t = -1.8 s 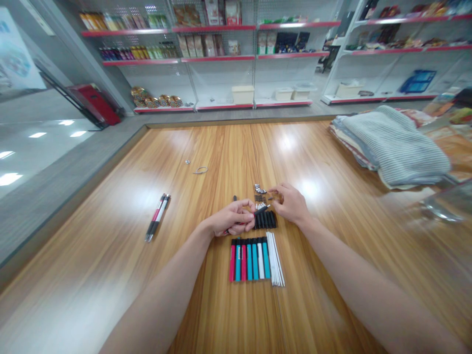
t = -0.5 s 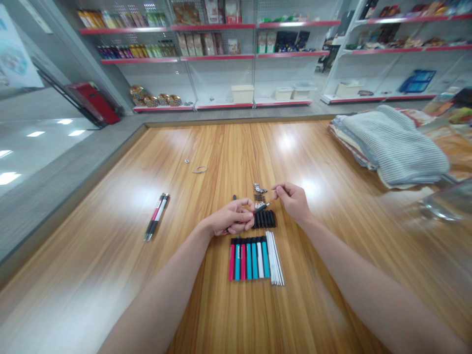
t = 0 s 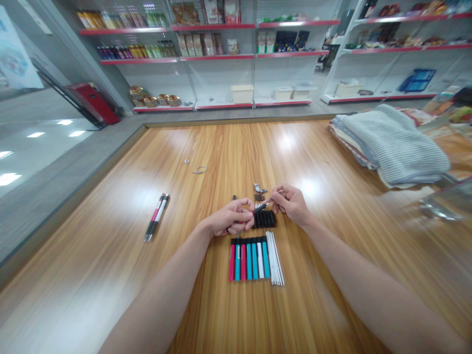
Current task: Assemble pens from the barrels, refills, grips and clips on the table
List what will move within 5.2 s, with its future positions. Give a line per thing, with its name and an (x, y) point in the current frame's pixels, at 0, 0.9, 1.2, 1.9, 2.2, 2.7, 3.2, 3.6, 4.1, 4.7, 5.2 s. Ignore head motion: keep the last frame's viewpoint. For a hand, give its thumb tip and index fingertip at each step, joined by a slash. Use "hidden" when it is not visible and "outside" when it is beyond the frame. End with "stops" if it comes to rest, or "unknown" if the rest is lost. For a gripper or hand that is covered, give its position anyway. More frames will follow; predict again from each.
red pen with black grip: (251, 213) (251, 213) (250, 213) (251, 214) (251, 215) (251, 215) (251, 216) (251, 215) (254, 215) (257, 197) (257, 198)
left hand: (253, 216)/(253, 211) (253, 214)/(253, 210) (253, 215)/(253, 211) (254, 215)/(253, 211) (254, 217)/(253, 212) (254, 217)/(254, 213) (255, 220)/(254, 214) (252, 212)/(250, 226) (255, 219)/(251, 227) (237, 192)/(236, 209) (241, 200)/(237, 210)
right hand: (274, 192)/(275, 196) (267, 203)/(267, 203) (267, 203)/(266, 204) (267, 202)/(270, 211) (266, 204)/(273, 215) (265, 205)/(278, 214) (265, 205)/(279, 215) (272, 198)/(285, 211) (270, 198)/(283, 211) (282, 190)/(288, 207) (282, 190)/(289, 206)

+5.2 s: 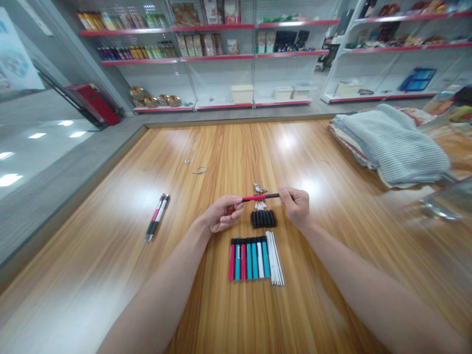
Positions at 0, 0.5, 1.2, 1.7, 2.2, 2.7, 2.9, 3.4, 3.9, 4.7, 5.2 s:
red pen with black grip: (257, 198) (253, 202) (255, 203) (254, 203) (254, 200) (253, 198) (253, 198) (252, 198) (242, 204) (241, 210) (242, 215)
silver pen tip: hidden hidden hidden hidden hidden hidden hidden hidden (256, 226) (247, 236) (245, 241)
left hand: (241, 200)/(237, 210) (238, 202)/(233, 213) (244, 205)/(239, 213) (241, 202)/(233, 211) (245, 198)/(240, 209) (243, 196)/(244, 207) (244, 197)/(246, 203) (243, 199)/(244, 199) (234, 188)/(230, 182) (239, 193)/(237, 187) (243, 195)/(242, 190)
right hand: (282, 190)/(289, 206) (278, 195)/(279, 207) (280, 192)/(285, 208) (275, 196)/(279, 211) (276, 194)/(285, 209) (276, 194)/(284, 209) (276, 194)/(284, 208) (275, 194)/(283, 209) (275, 194)/(275, 212) (270, 196)/(275, 211) (270, 196)/(275, 211)

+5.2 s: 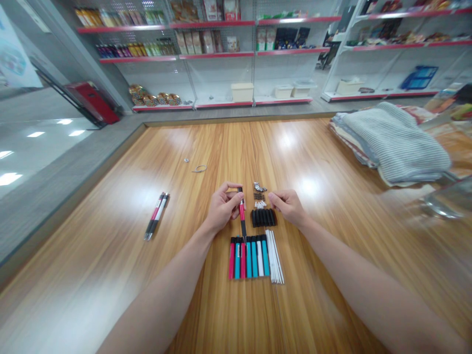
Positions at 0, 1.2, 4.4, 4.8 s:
red pen with black grip: (242, 213) (240, 212) (152, 215) (152, 214)
left hand: (243, 194)/(241, 189) (241, 193)/(239, 186) (167, 204)/(156, 202) (169, 205)/(155, 202)

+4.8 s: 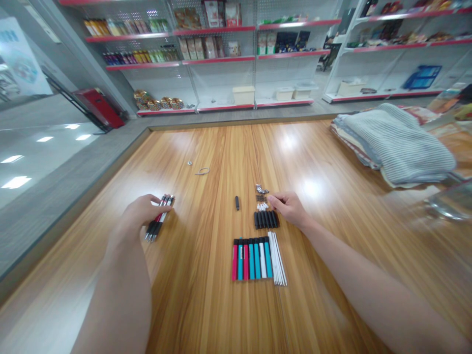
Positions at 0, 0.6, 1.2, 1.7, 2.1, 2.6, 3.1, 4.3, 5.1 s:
red pen barrel: (235, 261) (235, 261) (234, 261) (224, 259) (220, 248) (235, 206) (234, 205) (239, 199) (237, 207)
left hand: (173, 207)/(160, 204) (173, 207)/(159, 204) (235, 240)/(217, 246) (233, 246)/(222, 250) (230, 234)/(225, 240) (231, 197)/(232, 203) (236, 200)/(236, 198) (233, 197)/(229, 192) (235, 201)/(236, 198)
right hand: (270, 198)/(275, 211) (272, 195)/(277, 209) (271, 195)/(277, 209) (271, 195)/(277, 209) (271, 195)/(276, 208) (281, 198)/(285, 213) (277, 197)/(282, 211) (275, 196)/(276, 203) (269, 204)/(267, 194)

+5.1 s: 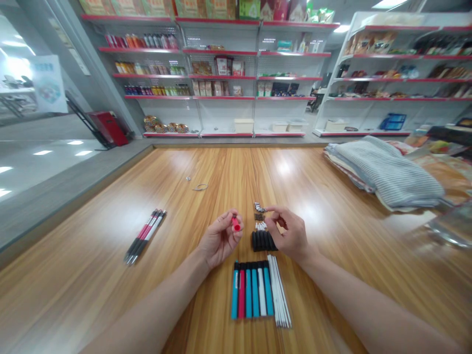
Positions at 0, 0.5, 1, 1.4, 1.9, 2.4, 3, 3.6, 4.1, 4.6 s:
red pen barrel: (235, 223) (238, 222) (231, 200) (234, 214) (235, 214) (231, 209) (233, 210) (238, 212) (234, 211) (233, 211)
left hand: (233, 216)/(235, 213) (233, 215)/(236, 214) (226, 207)/(236, 207) (233, 213)/(234, 215) (234, 215)/(234, 218) (232, 213)/(234, 213) (230, 209)/(231, 213) (233, 209)/(237, 212) (229, 209)/(233, 211) (229, 208)/(233, 210)
right hand: (269, 222)/(266, 211) (269, 216)/(267, 215) (267, 219)/(264, 219) (267, 220)/(265, 219) (266, 221)/(264, 221) (263, 228)/(259, 223) (258, 231)/(252, 231) (258, 230)/(253, 228) (249, 235)/(250, 231) (248, 235)/(247, 220)

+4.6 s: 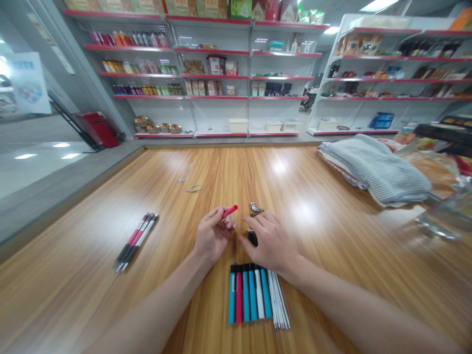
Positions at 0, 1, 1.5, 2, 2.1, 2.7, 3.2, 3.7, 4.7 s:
red pen barrel: (229, 212) (228, 213) (226, 211) (225, 211) (224, 211) (224, 211) (239, 217) (244, 218) (262, 225)
small white pen plunger: hidden (244, 228) (242, 227) (239, 232) (237, 233) (237, 245) hidden hidden (251, 224)
left hand: (224, 209)/(228, 211) (224, 210)/(228, 212) (222, 210)/(225, 213) (222, 210)/(223, 213) (221, 210)/(223, 213) (221, 210)/(223, 214) (230, 213)/(232, 213) (238, 216)/(242, 217) (249, 229)/(250, 232)
right hand: (244, 236)/(243, 221) (247, 240)/(242, 226) (246, 241)/(241, 233) (243, 242)/(239, 238) (243, 242)/(239, 239) (242, 245)/(239, 249) (257, 226)/(248, 225) (264, 217)/(258, 217) (258, 227)/(256, 222)

